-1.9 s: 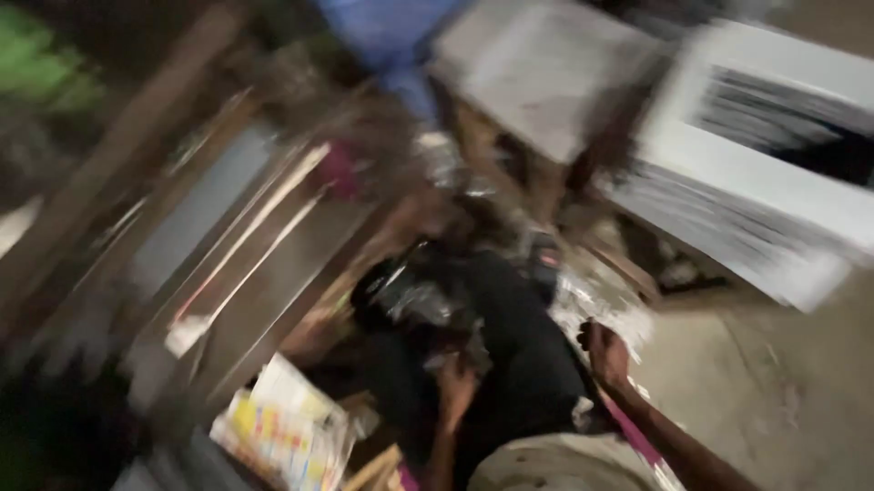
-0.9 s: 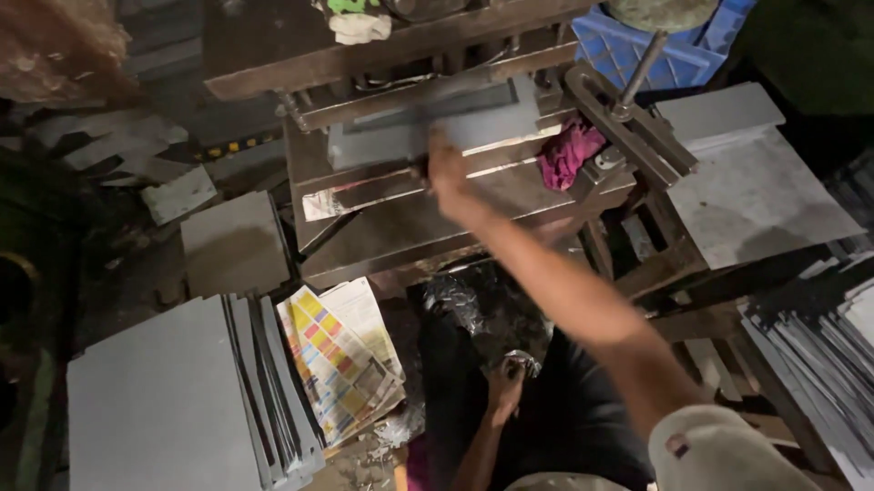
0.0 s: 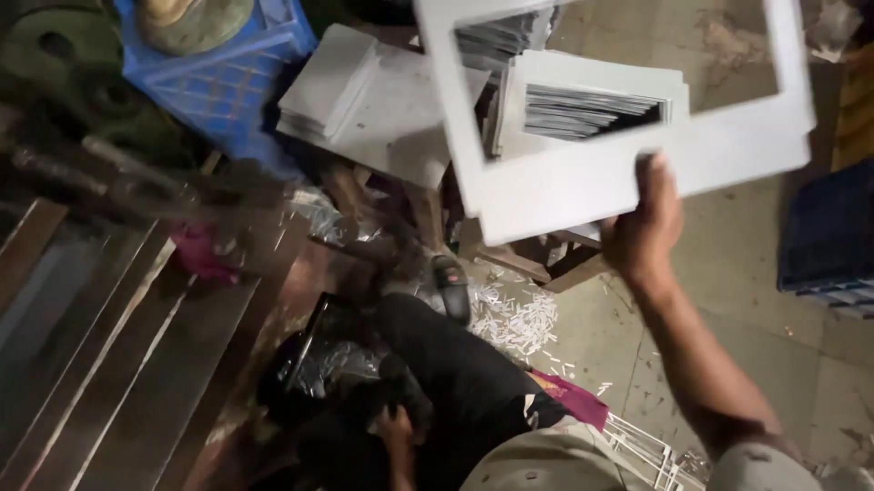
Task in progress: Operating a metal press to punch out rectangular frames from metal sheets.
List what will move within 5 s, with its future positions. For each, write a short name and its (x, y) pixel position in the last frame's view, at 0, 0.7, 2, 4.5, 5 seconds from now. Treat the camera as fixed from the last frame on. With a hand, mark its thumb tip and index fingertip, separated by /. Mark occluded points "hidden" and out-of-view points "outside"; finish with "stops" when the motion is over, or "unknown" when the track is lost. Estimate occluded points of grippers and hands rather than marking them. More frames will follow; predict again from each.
grey metal sheet: (621, 75) (581, 128) (572, 127) stops
right hand: (620, 181)/(607, 184) (521, 177)/(548, 117) (530, 172)/(562, 128) unknown

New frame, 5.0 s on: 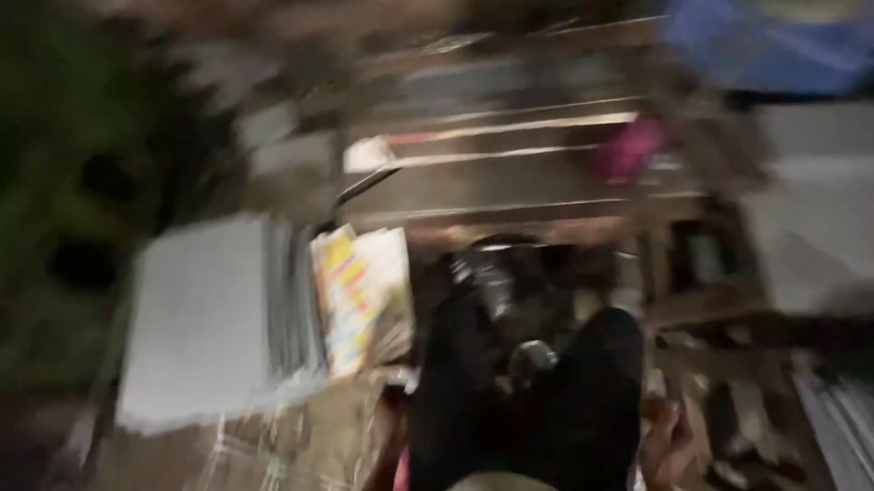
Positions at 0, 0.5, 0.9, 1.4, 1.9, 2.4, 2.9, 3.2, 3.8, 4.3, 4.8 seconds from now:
grey metal sheet: (198, 321) (198, 321) (198, 314) (19, 271) (459, 177) (484, 75) (486, 66) stops
grey metal sheet: hidden hidden hidden hidden (184, 295) (184, 295) (184, 295) (184, 295) (184, 295) (177, 310) (54, 278)
left hand: (396, 339)/(398, 334) (368, 335)/(357, 322) (307, 297)/(225, 291) (41, 344)/(51, 346) (418, 247)/(403, 262) (467, 102)/(455, 113) (494, 110)/(508, 120) (515, 300)/(521, 296) (481, 342)/(478, 331) (277, 286)/(184, 275) (107, 326)/(99, 336)
right hand: (674, 401)/(662, 414) (523, 361)/(523, 346) (523, 325)/(521, 325) (503, 332)/(510, 335) (511, 338)/(516, 331) (505, 336)/(515, 328) (500, 346)/(505, 342) (519, 350)/(521, 341) (526, 358)/(530, 346) (505, 345)/(505, 335) (523, 297)/(506, 268)

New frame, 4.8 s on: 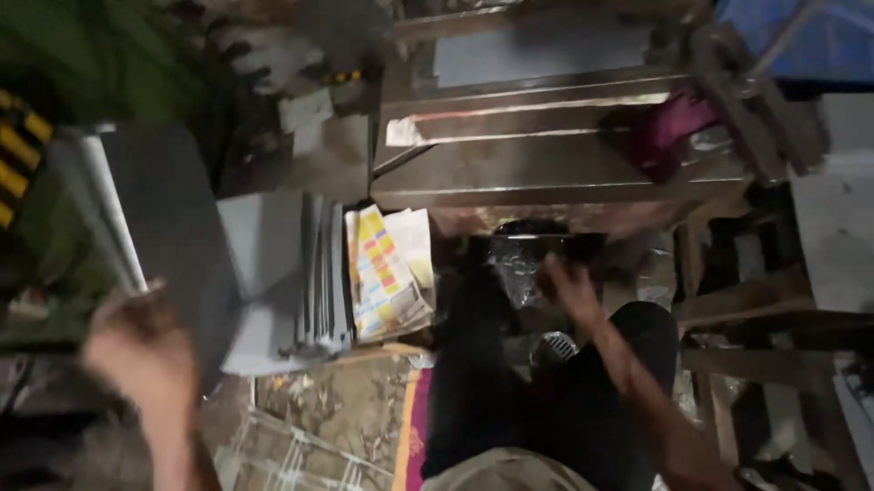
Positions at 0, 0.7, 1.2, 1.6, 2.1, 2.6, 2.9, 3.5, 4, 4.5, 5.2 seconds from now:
grey metal sheet: (541, 52) (545, 69) (627, 245) (704, 317) (662, 346) outside outside outside outside outside hidden
grey metal sheet: (150, 245) (445, 311) (481, 194) (538, 72) (563, 51) stops
left hand: (194, 290)/(188, 299) (412, 348)/(409, 331) (450, 244)/(444, 230) (519, 103)/(506, 113) (542, 94)/(548, 105) (544, 329)/(547, 330) (541, 324)/(537, 315) (534, 332)/(530, 326) (531, 344)/(529, 337) (508, 388)/(523, 377) (546, 383)/(556, 377)
right hand: (570, 287)/(553, 258) (551, 71)/(523, 103) (639, 319)/(645, 290) (705, 394)/(711, 387) (699, 407)/(692, 402) outside outside outside (871, 462)/outside (663, 470)/(657, 464) (653, 477)/(654, 468)

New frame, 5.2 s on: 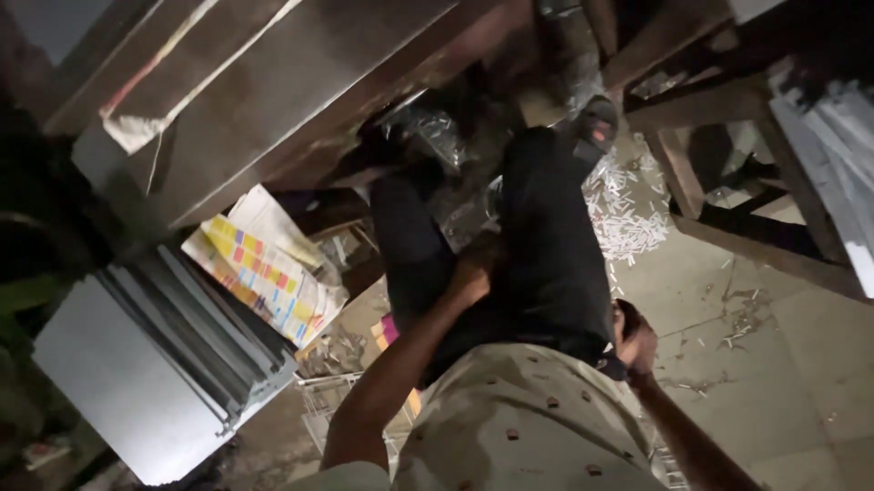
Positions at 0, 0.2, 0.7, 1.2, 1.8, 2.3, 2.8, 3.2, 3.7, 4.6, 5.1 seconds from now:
grey metal sheet: (55, 20) (55, 20) (55, 20) (55, 20) (55, 20) (55, 20) (55, 20) (55, 20) (55, 20) outside (554, 212)
grey metal sheet: (126, 382) (126, 382) (126, 382) (126, 382) (126, 382) (126, 382) (127, 382) outside (234, 232) (356, 265) (355, 230)
left hand: (497, 268)/(503, 256) (512, 264)/(520, 247) (529, 258)/(529, 258) (524, 264)/(526, 259) (516, 264)/(518, 258) (392, 309)/(371, 281) (195, 341)/(104, 379) outside (217, 356)/(210, 323) (348, 344)/(332, 327) unknown
right hand: (617, 312)/(617, 299) (644, 326)/(642, 314) (662, 287)/(660, 273) (679, 297)/(677, 285) (644, 307)/(657, 289) (533, 175)/(538, 179) (461, 212)/(462, 215) (464, 213)/(466, 197) (503, 148)/(490, 161) outside/(206, 10) (601, 256)/(565, 247)

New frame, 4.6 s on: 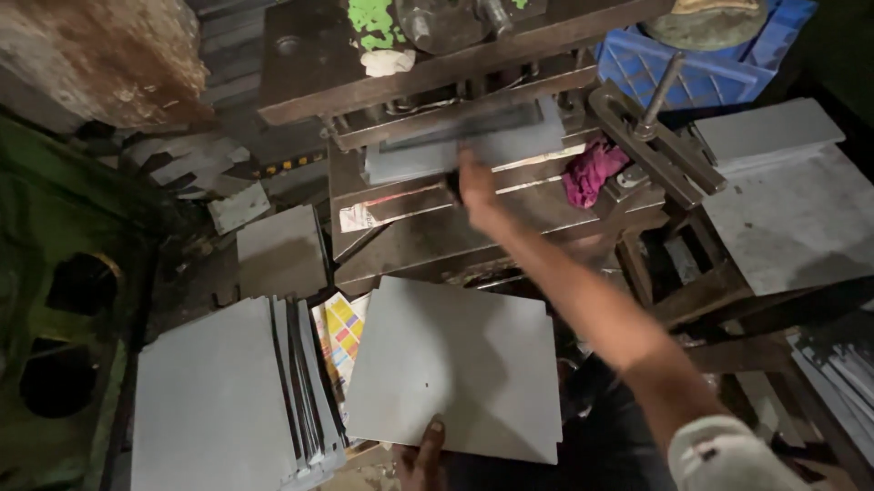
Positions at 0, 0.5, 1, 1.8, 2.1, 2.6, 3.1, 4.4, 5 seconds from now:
grey metal sheet: (464, 136) (670, 315) outside hidden hidden hidden hidden hidden hidden
grey metal sheet: (453, 371) (456, 346) (458, 323) (462, 147) (460, 132) (453, 126) (453, 126) (453, 126) (471, 137)
grey metal sheet: (212, 402) (212, 402) (212, 402) (212, 402) (212, 402) (212, 402) (218, 429) (451, 343) (429, 369)
right hand: (464, 159)/(447, 189) (685, 382)/(655, 375) outside (596, 395)/(588, 401) (583, 412)/(570, 417) (582, 410)/(575, 414) (566, 372)/(560, 371) (584, 285)/(576, 295) (482, 129)/(467, 171)

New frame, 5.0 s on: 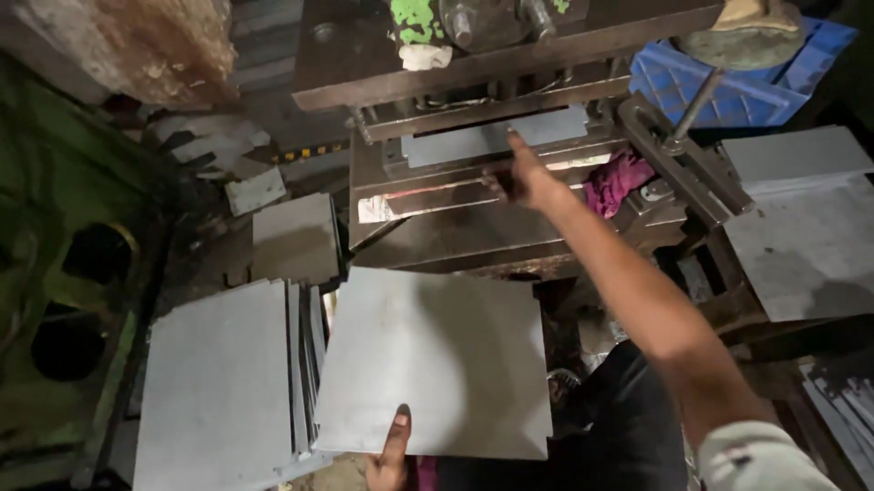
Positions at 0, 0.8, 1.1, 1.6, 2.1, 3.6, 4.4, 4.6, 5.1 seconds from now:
grey metal sheet: (494, 136) (651, 327) (676, 361) (674, 392) outside hidden hidden hidden hidden
grey metal sheet: (434, 363) (483, 216) (493, 149) (491, 133) (499, 139) (499, 139) (499, 139) (499, 139) (511, 135)
grey metal sheet: (216, 389) (216, 389) (216, 389) (216, 389) (216, 389) (216, 389) (123, 353) (340, 343) (450, 357)
left hand: (404, 410)/(396, 398) (449, 277)/(438, 263) (470, 186)/(463, 185) (471, 140)/(470, 156) (559, 315)/(563, 312) (306, 320)/(270, 310) (95, 448)/(57, 456) (296, 432)/(262, 411) (422, 426)/(414, 404)
right hand: (508, 128)/(488, 169) (683, 415)/(673, 397) (697, 443)/(690, 433) (702, 449)/(677, 442) outside (722, 396)/(739, 387) (563, 312)/(558, 305) (564, 228)/(552, 233) (506, 153)/(488, 181)

